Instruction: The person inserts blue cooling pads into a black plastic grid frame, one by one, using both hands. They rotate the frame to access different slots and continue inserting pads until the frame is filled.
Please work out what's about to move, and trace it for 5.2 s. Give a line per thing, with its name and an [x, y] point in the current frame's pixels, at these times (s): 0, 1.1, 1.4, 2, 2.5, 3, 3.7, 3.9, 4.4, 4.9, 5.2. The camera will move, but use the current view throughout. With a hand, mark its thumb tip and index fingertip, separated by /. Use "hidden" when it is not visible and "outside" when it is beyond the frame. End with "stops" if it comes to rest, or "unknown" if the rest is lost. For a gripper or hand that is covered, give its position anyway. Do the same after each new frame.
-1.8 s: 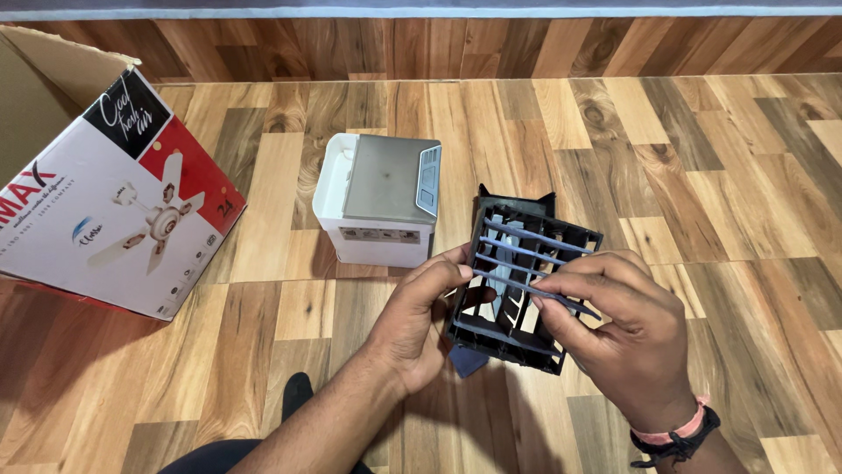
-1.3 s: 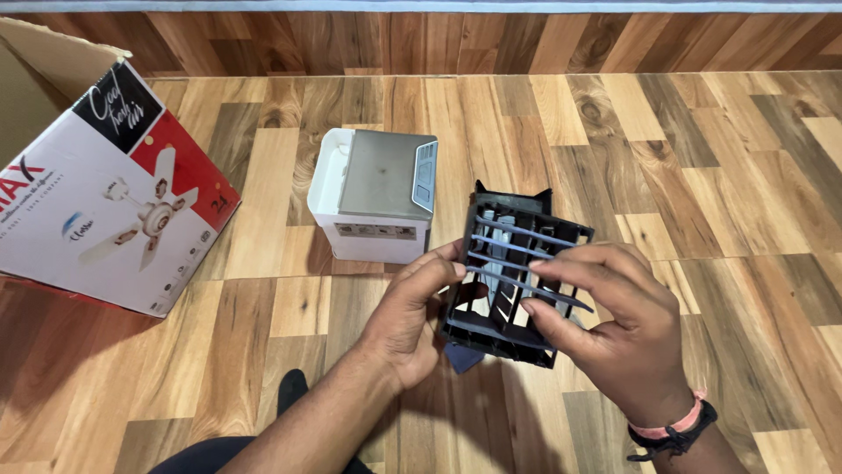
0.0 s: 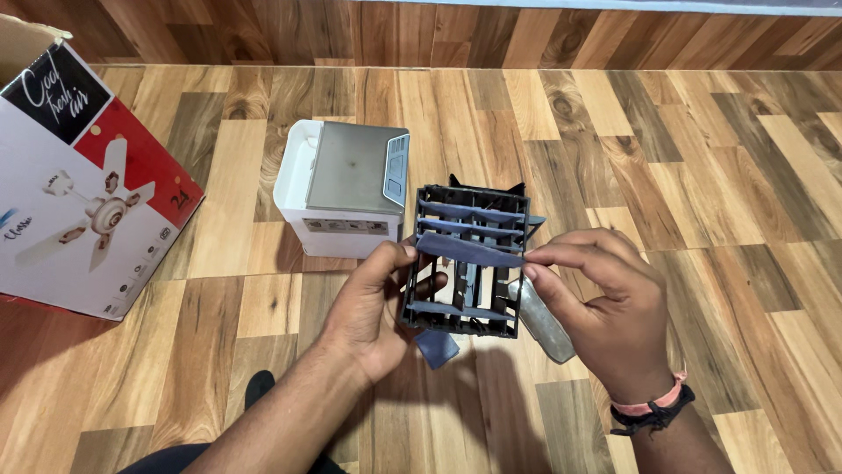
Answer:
black plastic grid frame: [466, 262] [485, 279] [485, 278] [491, 279] [493, 279] [489, 279] [476, 266] [476, 266] [467, 267] [464, 280] [465, 281]
blue cooling pad: [470, 250] [486, 291] [490, 292] [487, 284] [490, 290] [484, 288] [479, 259] [482, 260] [472, 254] [475, 262] [476, 263]
left hand: [410, 251]/[415, 253] [443, 280]/[447, 237] [443, 280]/[447, 236] [433, 268]/[451, 232] [434, 269]/[452, 235] [434, 269]/[452, 236] [419, 251]/[435, 242] [421, 254]/[432, 251] [415, 252]/[432, 256] [420, 260]/[429, 269] [421, 263]/[428, 272]
right hand: [533, 273]/[536, 255] [491, 303]/[502, 293] [502, 302]/[513, 291] [501, 294]/[504, 275] [500, 309]/[514, 285] [492, 307]/[503, 295] [551, 266]/[560, 249] [526, 278]/[531, 260] [531, 268]/[539, 255] [532, 265]/[531, 257] [529, 265]/[529, 254]

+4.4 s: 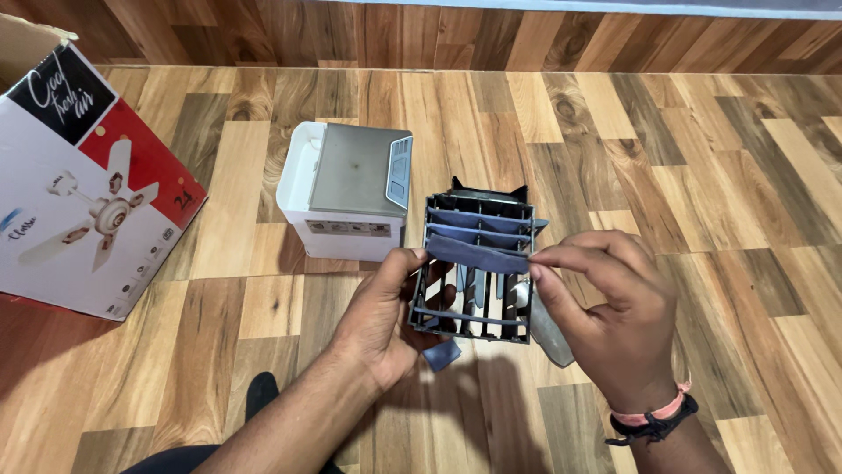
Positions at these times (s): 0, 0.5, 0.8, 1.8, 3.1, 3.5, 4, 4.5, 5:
black plastic grid frame: [472, 269] [469, 282] [470, 283] [484, 283] [483, 306] [482, 306] [483, 305] [474, 280] [477, 281]
blue cooling pad: [478, 255] [480, 264] [481, 265] [491, 288] [494, 291] [488, 290] [486, 288] [477, 268] [475, 269]
left hand: [420, 253]/[437, 257] [425, 261]/[434, 271] [426, 264]/[433, 273] [457, 280]/[443, 243] [457, 283]/[448, 269] [459, 284]/[457, 263] [459, 281]/[455, 260] [427, 264]/[441, 268] [430, 261]/[448, 266]
right hand: [537, 271]/[545, 258] [538, 268]/[536, 260] [535, 268]/[535, 256] [504, 300]/[507, 284] [508, 287]/[506, 267] [503, 292]/[505, 274] [505, 294]/[505, 273] [574, 247]/[576, 211] [528, 271]/[542, 229]

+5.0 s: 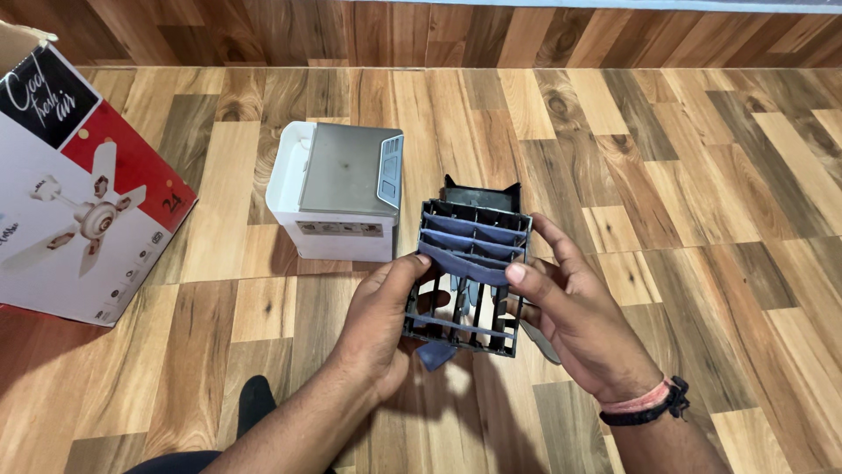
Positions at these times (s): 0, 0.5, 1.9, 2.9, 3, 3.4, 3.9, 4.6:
black plastic grid frame: [468, 278] [468, 278] [493, 269] [463, 275] [465, 269] [461, 291] [469, 293] [470, 306]
blue cooling pad: [466, 266] [467, 266] [495, 288] [464, 262] [456, 256] [421, 283] [435, 317] [437, 308]
left hand: [420, 258]/[439, 263] [420, 259]/[437, 269] [440, 266]/[429, 224] [419, 253]/[439, 269] [409, 246]/[446, 261] [389, 243]/[461, 258] [381, 270]/[462, 267] [374, 275]/[463, 269]
right hand: [519, 266]/[534, 223] [520, 265]/[535, 225] [502, 303]/[550, 195] [538, 257]/[528, 221] [547, 245]/[527, 199] [497, 311]/[520, 198] [424, 355]/[556, 210] [451, 335]/[553, 210]

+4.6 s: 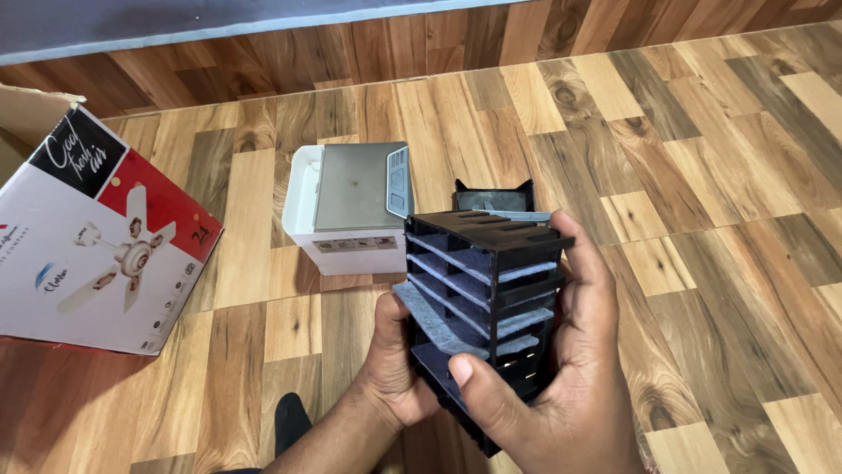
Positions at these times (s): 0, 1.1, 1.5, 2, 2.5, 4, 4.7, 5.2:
black plastic grid frame: [484, 323] [489, 295] [494, 296] [508, 293] [510, 292] [503, 293] [500, 283] [496, 282]
blue cooling pad: [450, 327] [483, 295] [480, 296] [511, 294] [511, 292] [507, 313] [662, 255] [641, 258]
left hand: [385, 297]/[480, 281] [423, 277]/[457, 263] [432, 273]/[454, 245] [452, 279]/[457, 252] [462, 289]/[449, 252] [471, 297]/[457, 254] [447, 277]/[453, 253] [423, 270]/[455, 249]
right hand: [461, 358]/[562, 216] [545, 292]/[552, 205] [527, 300]/[550, 207] [553, 262]/[518, 245] [502, 296]/[575, 209] [493, 313]/[498, 295] [705, 229]/[678, 213] [771, 222]/[617, 218]

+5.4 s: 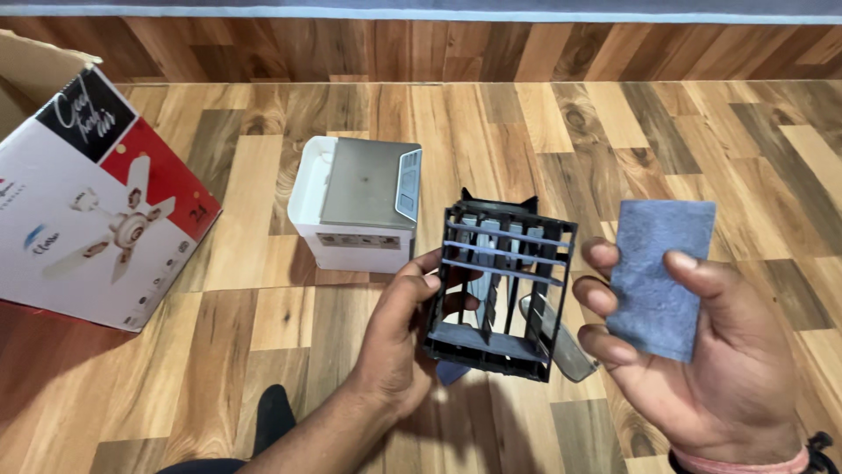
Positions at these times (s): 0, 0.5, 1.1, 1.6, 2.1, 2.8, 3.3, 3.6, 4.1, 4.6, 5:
black plastic grid frame: [500, 292] [508, 294] [514, 296] [508, 317] [502, 304] [485, 311] [479, 321] [481, 332] [480, 336] stops
blue cooling pad: [660, 278] [683, 248] [548, 303] [644, 269] [589, 269] [563, 313] [512, 322] [521, 317] [507, 323] [500, 334] [504, 332]
left hand: [430, 280]/[457, 251] [442, 295]/[475, 257] [466, 305]/[466, 258] [459, 279]/[480, 257] [430, 256]/[441, 225] [433, 252]/[463, 255] [442, 260]/[451, 263] [453, 270]/[457, 265] [460, 281]/[455, 275] [455, 279]/[456, 268] [452, 273]/[457, 267]
right hand: [691, 257]/[631, 227] [685, 264]/[683, 216] [533, 314]/[518, 272] [595, 259]/[609, 240] [568, 270]/[538, 264] [547, 305]/[543, 265] [508, 343]/[488, 271] [517, 334]/[506, 280] [501, 343]/[501, 290] [494, 353]/[495, 292] [499, 356]/[491, 293]

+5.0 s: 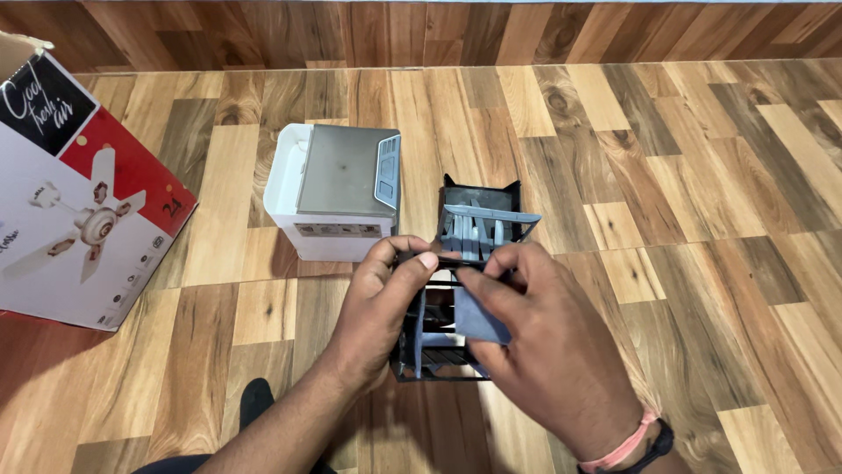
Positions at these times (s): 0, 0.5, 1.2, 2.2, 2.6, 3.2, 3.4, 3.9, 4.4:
black plastic grid frame: [455, 320] [465, 305] [461, 307] [463, 308] [459, 310] stops
blue cooling pad: [480, 313] [543, 291] [504, 298] [496, 302] [487, 305] [492, 306] [485, 315] [480, 314] [487, 310]
left hand: [428, 255]/[433, 249] [420, 241]/[430, 238] [417, 242]/[425, 240] [421, 242]/[432, 246] [420, 245]/[429, 247] [427, 251]/[434, 249] [428, 249]/[434, 248] [425, 239]/[439, 245] [427, 247]/[434, 245]
right hand: [476, 337]/[466, 274] [530, 305]/[514, 239] [489, 319]/[484, 261] [493, 325]/[475, 250] [480, 323]/[471, 259] [479, 329]/[480, 276] [469, 333]/[472, 281] [470, 328]/[455, 252] [478, 332]/[460, 267]

